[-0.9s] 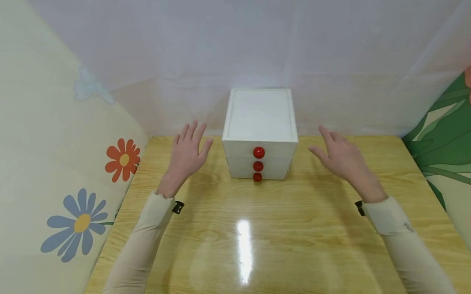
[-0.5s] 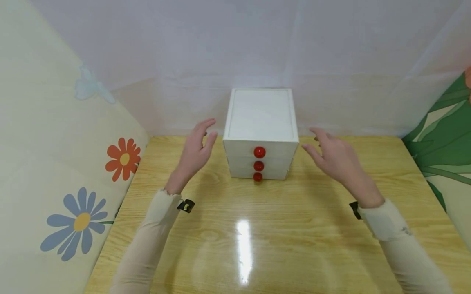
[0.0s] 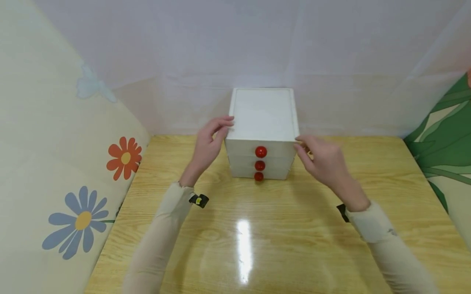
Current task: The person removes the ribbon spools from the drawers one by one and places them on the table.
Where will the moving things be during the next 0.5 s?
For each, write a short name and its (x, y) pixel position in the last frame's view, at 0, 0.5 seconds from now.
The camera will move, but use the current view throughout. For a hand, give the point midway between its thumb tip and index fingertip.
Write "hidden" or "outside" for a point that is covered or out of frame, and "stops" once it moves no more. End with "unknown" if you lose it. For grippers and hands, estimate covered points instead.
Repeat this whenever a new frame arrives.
right hand: (288, 143) (272, 152)

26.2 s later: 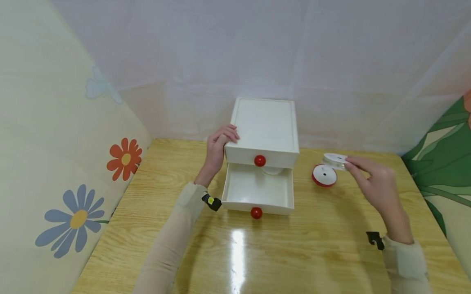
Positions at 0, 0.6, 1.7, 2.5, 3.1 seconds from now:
white ribbon spool: (338, 161) (349, 170) (349, 178) stops
right hand: (339, 163) (349, 169) (345, 183) (327, 178) (274, 189)

